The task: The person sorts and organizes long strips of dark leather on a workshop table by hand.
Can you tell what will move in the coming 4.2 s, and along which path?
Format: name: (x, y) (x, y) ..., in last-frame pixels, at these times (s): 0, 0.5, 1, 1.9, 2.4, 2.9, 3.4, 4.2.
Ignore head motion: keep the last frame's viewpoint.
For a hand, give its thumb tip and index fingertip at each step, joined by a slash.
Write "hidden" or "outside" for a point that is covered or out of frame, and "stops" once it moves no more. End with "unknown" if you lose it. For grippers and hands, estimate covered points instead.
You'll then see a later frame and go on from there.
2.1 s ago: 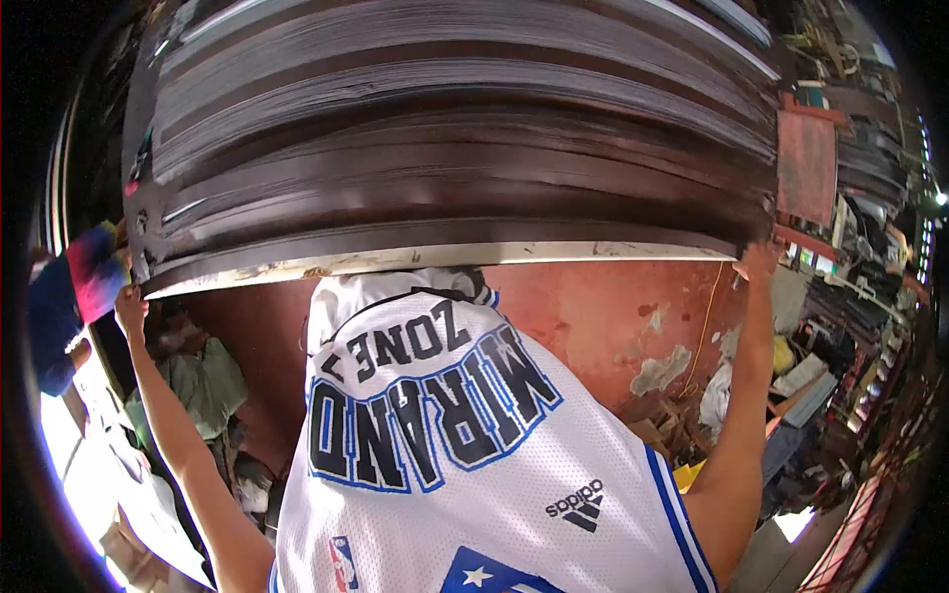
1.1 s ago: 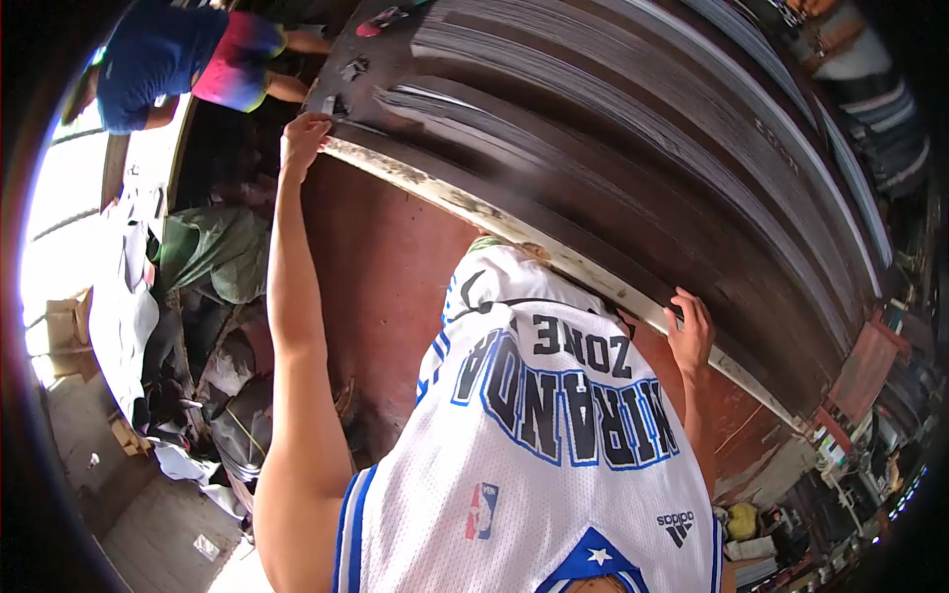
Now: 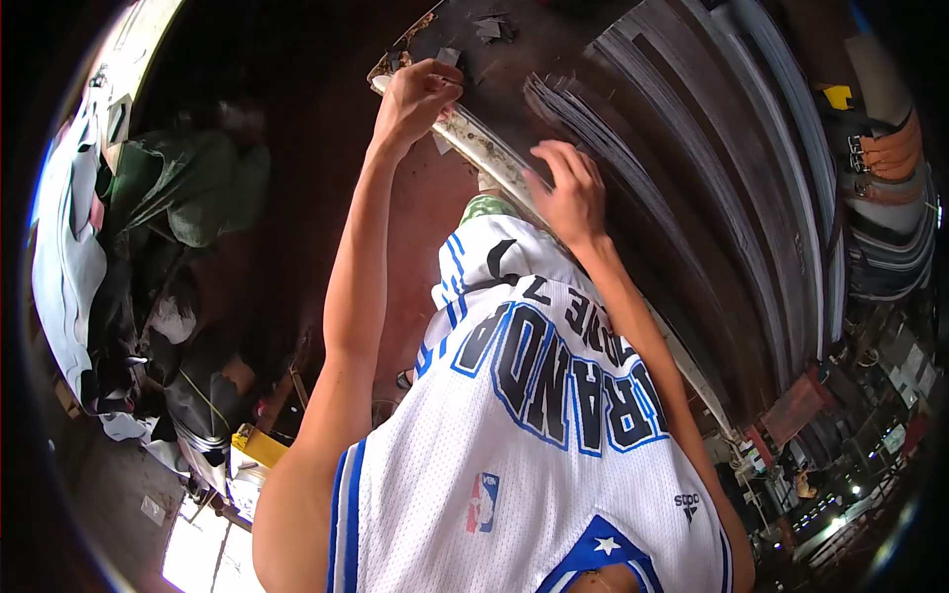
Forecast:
long dark brown leather strip: (618, 252) (610, 259) (615, 266) (627, 271) (695, 309) (624, 265) stops
left hand: (458, 89)/(459, 82) (464, 101)/(466, 95) (470, 112)/(475, 103) (491, 138)/(500, 129) (504, 148)/(520, 146) (503, 144)/(504, 134) (550, 157)/(547, 143) (547, 166)/(551, 157)
right hand: (532, 172)/(538, 151) (536, 178)/(539, 161) (542, 188)/(545, 173) (552, 196)/(553, 182) (619, 266)/(620, 251) (633, 253)/(637, 248) (611, 218)/(618, 208) (609, 233)/(617, 228)

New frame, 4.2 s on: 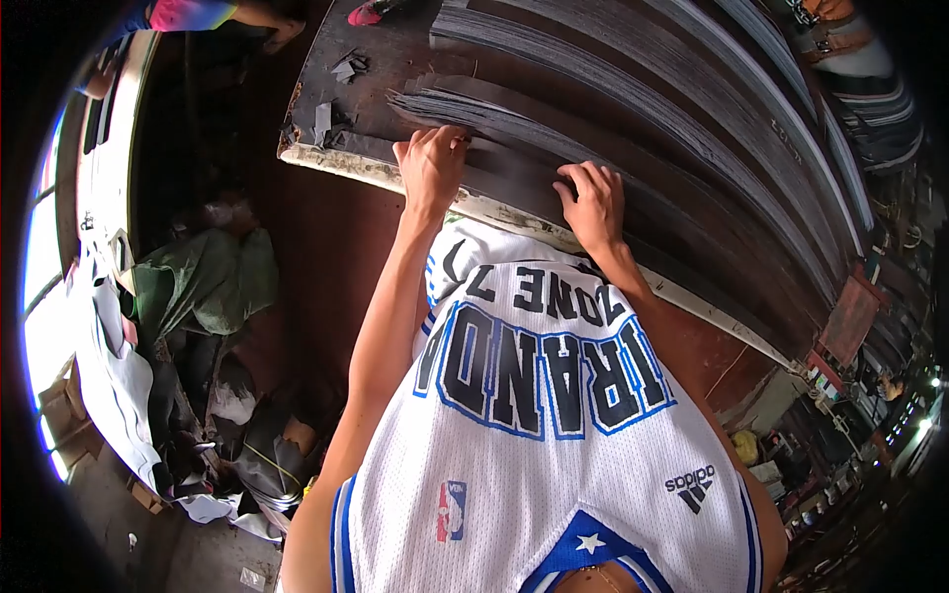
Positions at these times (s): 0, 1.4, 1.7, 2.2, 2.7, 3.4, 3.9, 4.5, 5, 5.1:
long dark brown leather strip: (552, 168) (552, 173) (555, 174) (594, 183) (589, 183) (599, 202) (638, 230) (615, 181) (585, 219) (580, 219)
left hand: (463, 143)/(464, 133) (475, 143)/(479, 128) (479, 142)/(481, 127) (473, 130)/(473, 120) (475, 140)/(470, 126) (468, 148)/(473, 125) (432, 137)/(434, 119) (228, 108)/(231, 95) (230, 121)/(233, 111) (235, 123)/(239, 113)
right hand: (558, 184)/(563, 175) (565, 188)/(572, 178) (569, 189)/(574, 180) (507, 166)/(514, 130) (503, 164)/(510, 133) (495, 171)/(496, 139) (529, 189)/(545, 165) (740, 281)/(752, 264) (764, 334)/(770, 319) (758, 330)/(766, 317)

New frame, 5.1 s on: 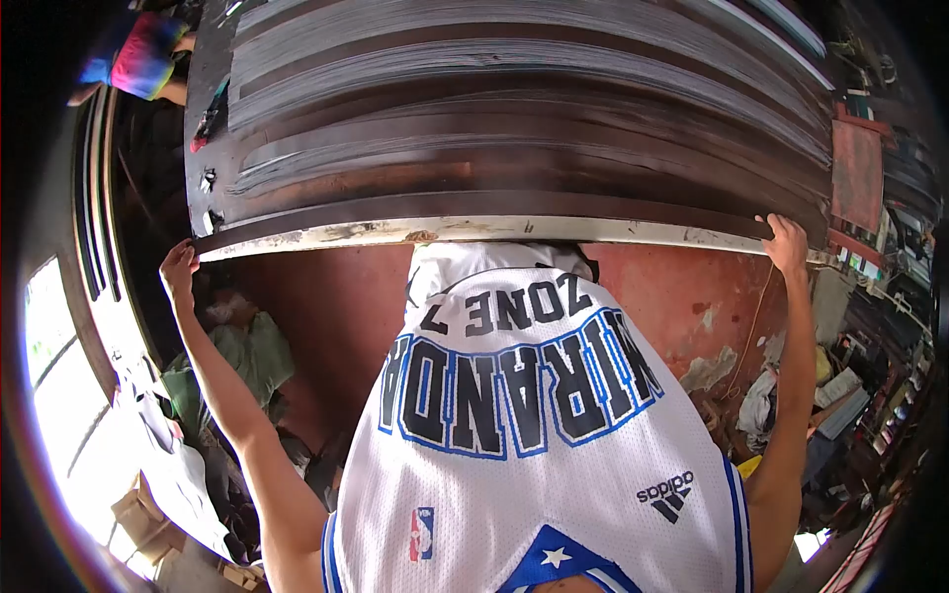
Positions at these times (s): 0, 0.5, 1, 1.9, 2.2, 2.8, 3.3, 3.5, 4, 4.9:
long dark brown leather strip: (474, 205) (485, 201) (518, 207) (410, 208) (422, 202) (443, 183) (508, 198) (507, 188) (519, 187) (520, 181)
left hand: (189, 247)/(189, 238) (197, 245)/(196, 238) (195, 247)/(194, 241) (212, 239)/(212, 237) (215, 233)/(215, 229) (227, 215)/(228, 207) (322, 176)/(323, 172) (322, 167)/(323, 162) (337, 162)/(338, 151) (343, 165)/(341, 158)
right hand: (767, 237)/(771, 220) (755, 242)/(758, 219) (764, 247)/(765, 229) (770, 242)/(767, 217) (774, 244)/(774, 217) (469, 147)/(463, 138) (365, 186)/(355, 167) (365, 175)/(354, 161) (378, 171)/(367, 156) (392, 172)/(380, 157)

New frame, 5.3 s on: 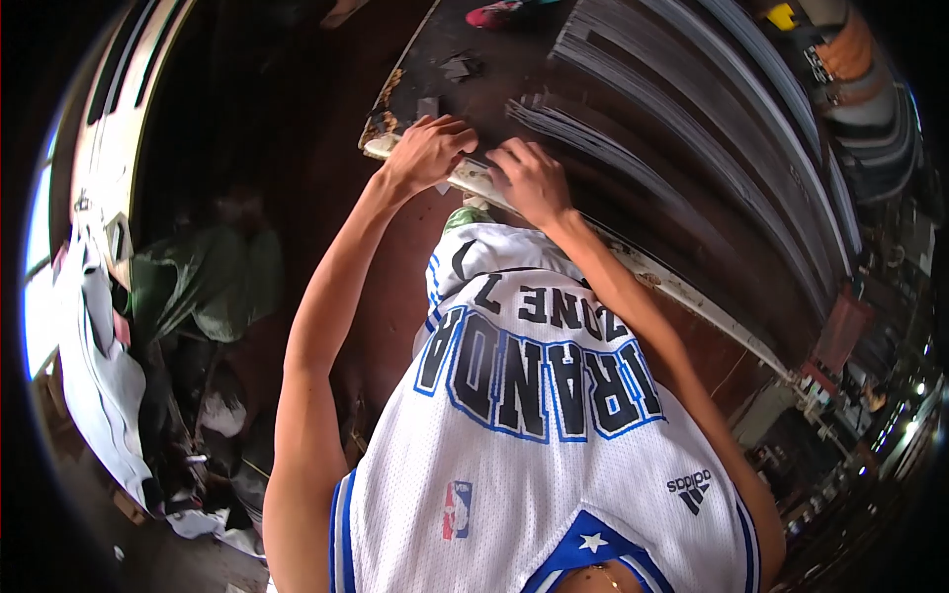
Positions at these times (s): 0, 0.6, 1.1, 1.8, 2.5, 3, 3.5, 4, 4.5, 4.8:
long dark brown leather strip: (590, 222) (613, 244) (605, 253) (585, 264) (585, 276) (577, 281) (523, 262) (464, 230) (495, 211) (495, 211)
left hand: (461, 157)/(466, 146) (447, 155)/(454, 148) (324, 137)/(334, 119) (215, 125)/(218, 109) (204, 124)/(208, 118) (199, 135)/(198, 119) (206, 137)/(207, 121) (230, 107)/(235, 95) (511, 170)/(518, 160) (483, 179)/(484, 169)
right hand: (495, 170)/(493, 157) (618, 242)/(617, 224) (676, 295)/(686, 276) (748, 352)/(759, 338) (752, 362)/(768, 344) (750, 364)/(774, 341) (740, 360)/(747, 341) (739, 307)/(744, 298) (582, 213)/(595, 195) (577, 213)/(586, 207)

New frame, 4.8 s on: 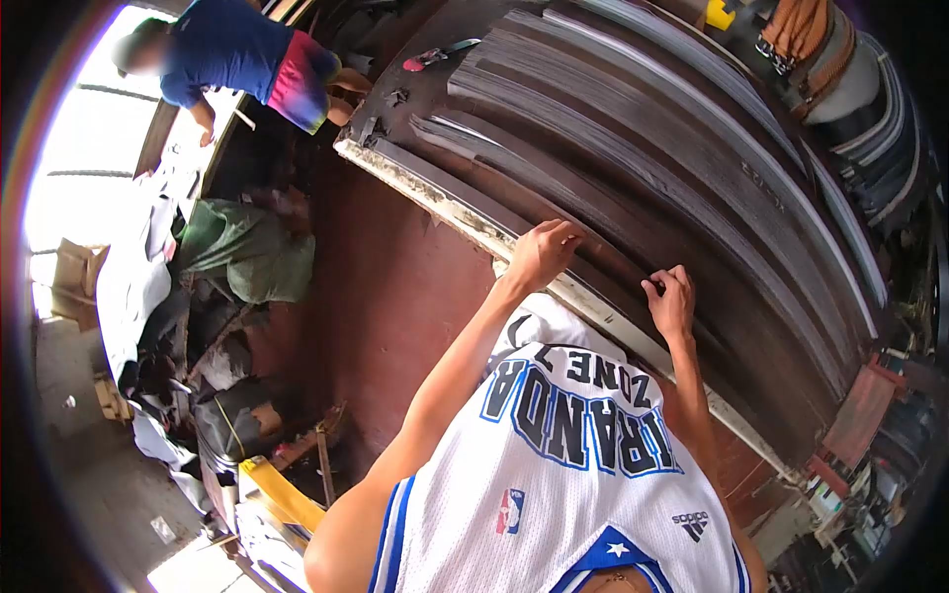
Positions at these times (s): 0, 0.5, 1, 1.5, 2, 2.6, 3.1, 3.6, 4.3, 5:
long dark brown leather strip: (611, 259) (600, 239) (600, 242) (583, 237) (590, 230) (647, 255) (685, 312) (704, 296) (644, 260) (636, 266)
left hand: (576, 241)/(578, 233) (484, 170)/(480, 158) (507, 176)/(504, 169) (507, 178)/(499, 168) (507, 172)/(505, 158) (513, 174)/(510, 160) (488, 154)/(498, 145) (402, 111)/(409, 99) (479, 72)/(486, 66) (596, 30)/(599, 30)
right hand: (647, 285)/(656, 281) (665, 279)/(668, 278) (688, 307)/(695, 305) (682, 297)/(688, 295) (689, 292)/(695, 293) (582, 209)/(593, 185) (566, 233)/(585, 213) (724, 322)/(735, 317) (737, 342)/(747, 336) (735, 355)/(753, 346)

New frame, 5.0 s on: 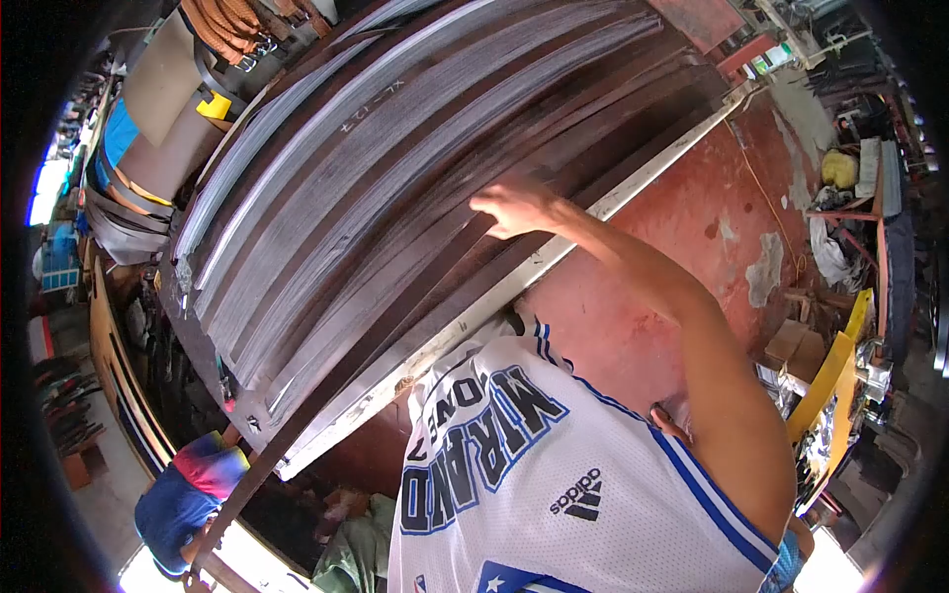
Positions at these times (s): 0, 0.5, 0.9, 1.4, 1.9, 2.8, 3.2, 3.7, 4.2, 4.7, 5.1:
long dark brown leather strip: (374, 338) (329, 407) (370, 378) (380, 370) (381, 371) (386, 370) (390, 368) (439, 331) (457, 314) (476, 303) (480, 293)
left hand: (204, 308)/(205, 301) (244, 494)/(242, 490) (278, 458)/(273, 453) (285, 451)/(279, 445) (285, 452)/(280, 446) (284, 455)/(279, 448) (284, 454)/(279, 448) (285, 452)/(282, 446) (284, 452)/(279, 445) (273, 436)/(271, 430) (287, 448)/(282, 440)
right hand: (492, 229)/(485, 207) (644, 152)/(635, 142) (676, 154)/(664, 141) (679, 159)/(665, 136) (684, 158)/(671, 140) (682, 162)/(669, 143) (682, 166)/(671, 143) (690, 164)/(679, 141) (687, 170)/(670, 130) (622, 211)/(600, 180) (587, 233)/(571, 211)

